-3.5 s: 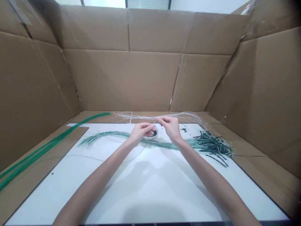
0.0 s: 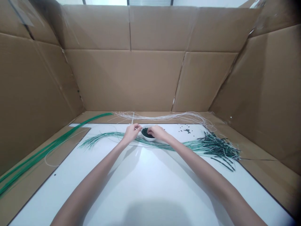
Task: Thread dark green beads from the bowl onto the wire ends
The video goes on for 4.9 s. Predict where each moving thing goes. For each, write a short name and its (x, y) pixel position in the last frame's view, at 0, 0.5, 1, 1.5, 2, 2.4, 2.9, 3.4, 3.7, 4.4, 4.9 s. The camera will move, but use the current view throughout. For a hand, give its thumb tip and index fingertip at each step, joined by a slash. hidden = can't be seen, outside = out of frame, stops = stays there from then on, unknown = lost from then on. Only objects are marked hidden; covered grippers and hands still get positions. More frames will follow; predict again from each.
thin white wire: (45, 158) (47, 158) (48, 157) (47, 158) (48, 157) (49, 156) (53, 154) stops
left hand: (141, 127)/(142, 130) (146, 132)/(147, 134) (148, 129)/(148, 132) (147, 129)/(147, 132) (144, 129)/(144, 131) (144, 129)/(144, 130) (148, 129)/(148, 130) (149, 130)/(149, 130) (149, 130)/(150, 131) stops
right hand: (150, 133)/(147, 135) (149, 132)/(148, 134) (150, 130)/(150, 131) (150, 132)/(149, 131) (150, 136)/(149, 138) (151, 134)/(149, 134) (155, 128)/(152, 127) (154, 130)/(152, 128) (154, 130)/(152, 128) (154, 131)/(152, 129) (154, 132)/(151, 132)

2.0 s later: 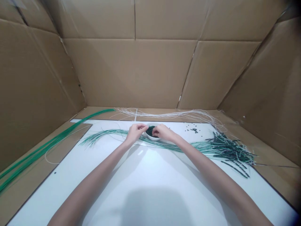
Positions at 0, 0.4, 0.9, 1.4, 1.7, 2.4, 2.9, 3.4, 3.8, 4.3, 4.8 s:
left hand: (148, 128)/(148, 129) (148, 127)/(148, 128) (153, 128)/(153, 129) (154, 129)/(154, 130) (155, 130)/(155, 130) (154, 130)/(155, 131) (154, 132)/(156, 132) (154, 132)/(156, 133) (154, 135)/(157, 135) (155, 133)/(156, 135) (155, 131)/(155, 133)
right hand: (154, 135)/(152, 137) (156, 132)/(153, 132) (161, 127)/(157, 126) (160, 129)/(158, 127) (160, 129)/(158, 127) (160, 130)/(158, 128) (160, 132)/(156, 131) (161, 132)/(158, 133) (159, 133)/(157, 135) stops

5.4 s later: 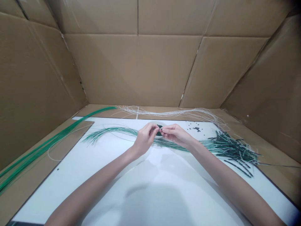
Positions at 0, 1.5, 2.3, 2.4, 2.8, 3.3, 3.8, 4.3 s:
right hand: (163, 131)/(160, 132) (163, 130)/(159, 130) (162, 129)/(161, 126) stops

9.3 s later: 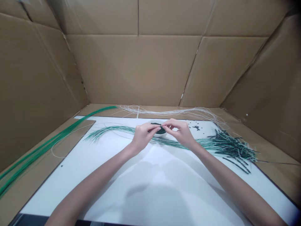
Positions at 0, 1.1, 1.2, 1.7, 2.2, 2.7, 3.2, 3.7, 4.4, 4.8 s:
left hand: (159, 129)/(161, 128) (150, 125)/(150, 128) (151, 126)/(150, 128) (150, 126)/(151, 128) (151, 125)/(152, 127) (154, 125)/(155, 127) stops
right hand: (164, 127)/(162, 128) (159, 133)/(158, 135) (158, 132)/(157, 134) (157, 129)/(155, 130) (158, 127)/(155, 128) (160, 125)/(157, 125) stops

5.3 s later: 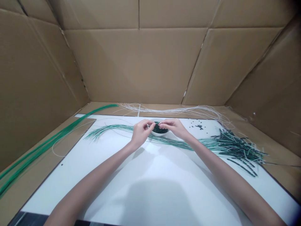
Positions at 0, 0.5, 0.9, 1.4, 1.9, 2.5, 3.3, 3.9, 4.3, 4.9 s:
right hand: (160, 126)/(158, 127) (158, 124)/(156, 118) (158, 124)/(159, 122) (161, 124)/(159, 125) (162, 124)/(160, 124) (162, 124)/(163, 124) stops

